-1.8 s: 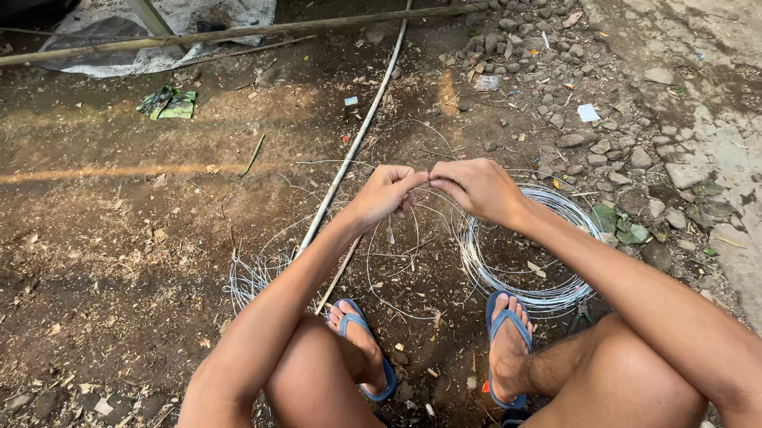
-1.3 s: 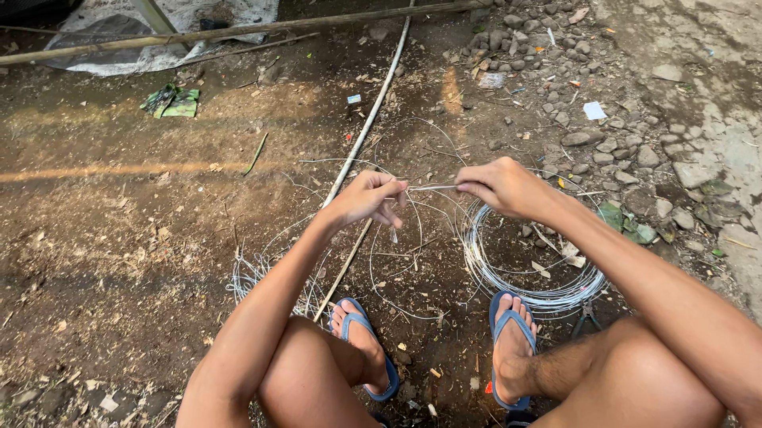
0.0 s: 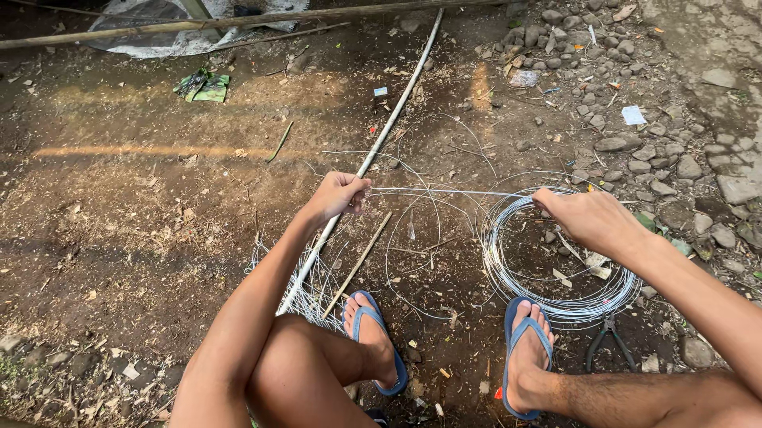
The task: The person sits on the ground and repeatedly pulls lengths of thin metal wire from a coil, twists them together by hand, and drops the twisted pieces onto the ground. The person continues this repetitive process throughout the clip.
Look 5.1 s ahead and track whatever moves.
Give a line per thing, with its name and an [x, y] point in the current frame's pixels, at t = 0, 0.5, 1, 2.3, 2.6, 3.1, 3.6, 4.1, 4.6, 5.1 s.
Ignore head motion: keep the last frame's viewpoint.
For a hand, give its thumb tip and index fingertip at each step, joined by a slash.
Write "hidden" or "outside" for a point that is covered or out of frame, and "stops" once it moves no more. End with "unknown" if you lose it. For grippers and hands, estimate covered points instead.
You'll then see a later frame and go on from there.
thin metal wire piece: [450, 191] [446, 184] [445, 178] [436, 168] [429, 176] [423, 171] [474, 173] [436, 173] [411, 178] [403, 184]
left hand: [369, 180]/[359, 197] [359, 173]/[358, 189] [355, 165]/[355, 179] [335, 153]/[338, 165] [333, 153]/[336, 167] [352, 147]/[357, 162] [474, 162]/[459, 178] [386, 132]/[370, 158] [329, 122]/[327, 151] [314, 151]/[322, 168]
right hand: [562, 213]/[545, 199] [546, 214]/[549, 201] [532, 203]/[534, 218] [547, 183]/[535, 197] [541, 191]/[531, 207] [542, 224]/[529, 221] [480, 178]/[464, 187] [499, 202]/[478, 189] [498, 214]/[488, 216] [501, 209]/[500, 213]

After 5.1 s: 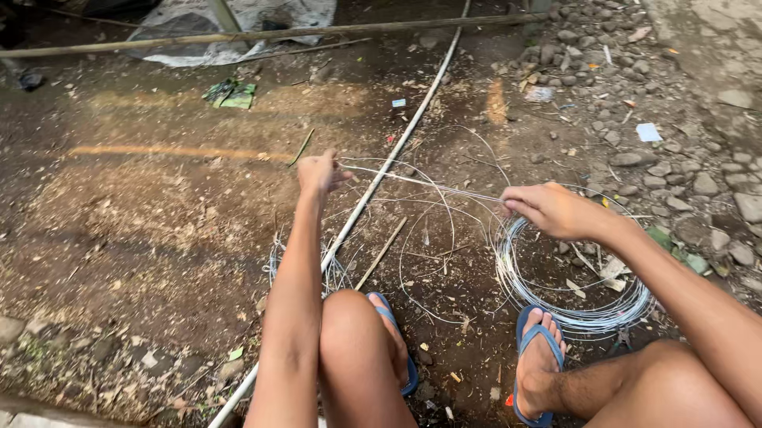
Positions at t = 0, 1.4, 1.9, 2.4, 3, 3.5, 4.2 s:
thin metal wire piece: [417, 182] [315, 218] [282, 298] hidden hidden hidden hidden
thin metal wire piece: hidden hidden hidden [415, 213] [425, 203] [484, 188] [546, 192]
left hand: [332, 149]/[339, 166] [333, 230]/[343, 234] [301, 316]/[287, 312] [362, 260]/[358, 249] [361, 205]/[367, 201] [490, 176]/[513, 159] [389, 189]/[389, 191]
right hand: [512, 207]/[510, 211] [456, 249]/[455, 237] [539, 249]/[544, 239] [566, 260]/[572, 254] [545, 233]/[548, 221] [539, 130]/[517, 139] [655, 149]/[644, 160]

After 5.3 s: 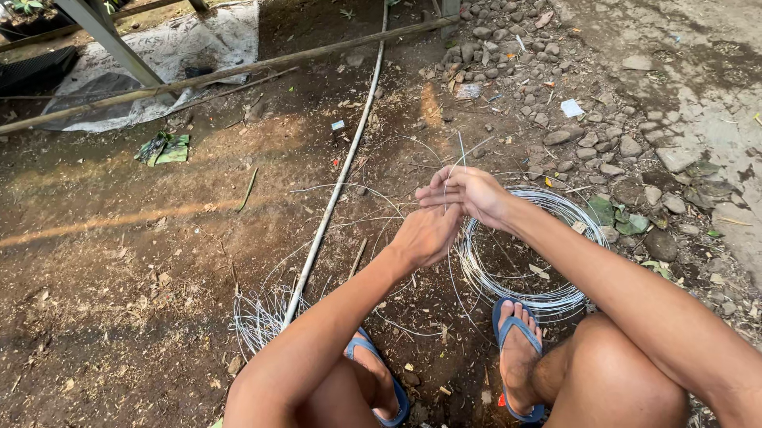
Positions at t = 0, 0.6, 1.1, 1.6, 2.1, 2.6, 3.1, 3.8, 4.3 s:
thin metal wire piece: [455, 208] [462, 178] [433, 195] [428, 188] [430, 187] [430, 192] [424, 190] stops
left hand: [453, 224]/[451, 217] [439, 200]/[438, 192] [427, 188]/[431, 187] [422, 179]/[425, 172] [428, 177]/[435, 172] [430, 176]/[437, 167] [412, 169]/[414, 166] [405, 165]/[417, 165] [411, 172]/[421, 175]
right hand: [448, 180]/[432, 184] [461, 172]/[457, 185] [437, 203]/[448, 201] [431, 203]/[441, 195] [433, 200]/[437, 207] [432, 204]/[447, 225] [428, 198]/[440, 213] [430, 194]/[439, 210] [432, 192]/[444, 200]

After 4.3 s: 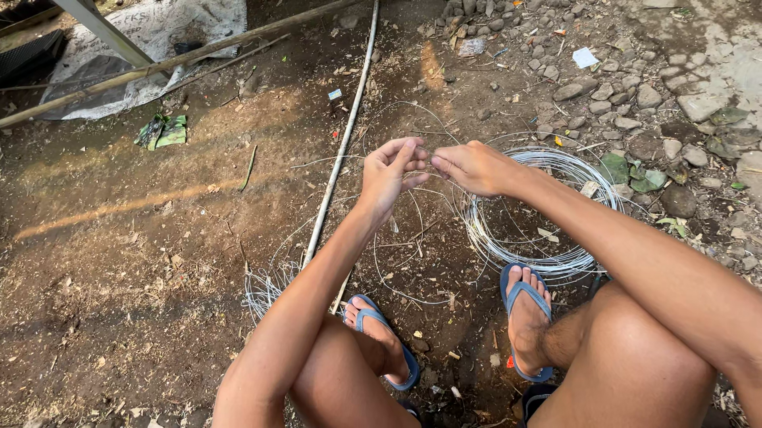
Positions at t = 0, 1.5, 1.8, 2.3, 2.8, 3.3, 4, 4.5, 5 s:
thin metal wire piece: [430, 157] [425, 153] [423, 153] [412, 149] [414, 155] [413, 151] [412, 146] stops
left hand: [411, 143]/[422, 145] [419, 144]/[418, 141] [417, 141]/[418, 142] [395, 135]/[398, 138] [398, 134]/[400, 134] [398, 130]/[392, 123] [398, 130]/[390, 126] [398, 131]/[391, 127] [404, 135]/[394, 124]
right hand: [434, 162]/[448, 170] [431, 159]/[447, 169] [429, 159]/[442, 168] [424, 162]/[424, 151] [425, 163]/[424, 167] [428, 157]/[422, 161] [430, 158]/[419, 164] [428, 158]/[422, 160] [428, 157]/[420, 158]

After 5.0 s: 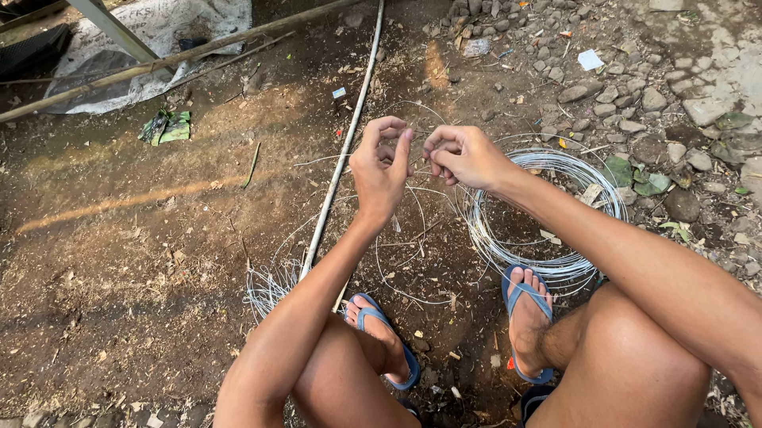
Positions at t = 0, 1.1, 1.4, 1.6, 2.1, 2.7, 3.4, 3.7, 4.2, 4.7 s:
thin metal wire piece: [419, 140] [439, 189] [436, 178] [448, 154] [487, 128] [504, 124] [506, 118] [506, 118] [506, 118] [500, 105]
left hand: [410, 134]/[399, 123] [434, 133]/[447, 139] [445, 139]/[450, 159] [451, 149]/[446, 169] [447, 160]/[435, 176] [438, 170]/[429, 184] [428, 170]/[416, 181] [426, 172]/[413, 181] [423, 173]/[411, 181] [419, 168]/[408, 182]
right hand: [432, 157]/[425, 158] [435, 119]/[429, 114] [452, 113]/[447, 107] [479, 96]/[478, 89] [542, 68]/[545, 59] [575, 63]/[581, 52] [581, 61]/[587, 50] stops

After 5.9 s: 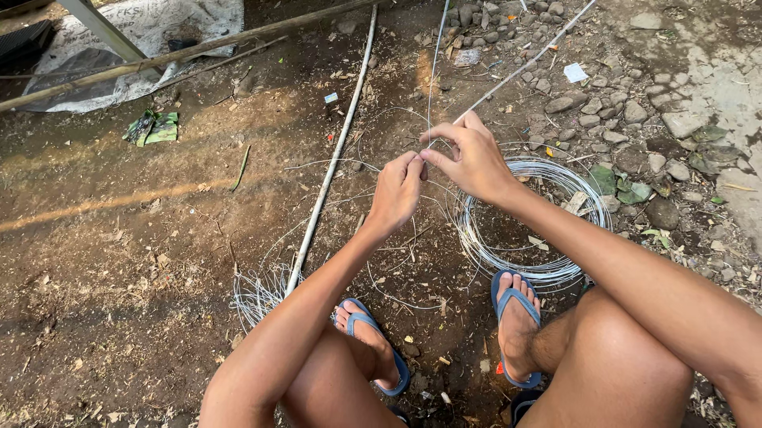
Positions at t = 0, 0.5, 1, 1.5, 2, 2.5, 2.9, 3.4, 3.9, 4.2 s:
thin metal wire piece: [435, 140] [439, 140] [435, 143] [436, 141] [440, 147] [424, 157] [419, 167] stops
left hand: [418, 158]/[421, 178] [418, 159]/[415, 172] [417, 160]/[419, 178] [420, 159]/[417, 168] [416, 160]/[411, 164] [410, 164]/[407, 168] [408, 169]/[406, 169] [410, 167]/[411, 178] stops
right hand: [425, 156]/[428, 140] [428, 157]/[433, 164] [429, 163]/[425, 161] [431, 155]/[427, 161] [427, 164]/[425, 166] [420, 183]/[432, 139] [421, 187]/[433, 145] [420, 176]/[421, 165] [429, 174]/[424, 169] [428, 175]/[421, 167]

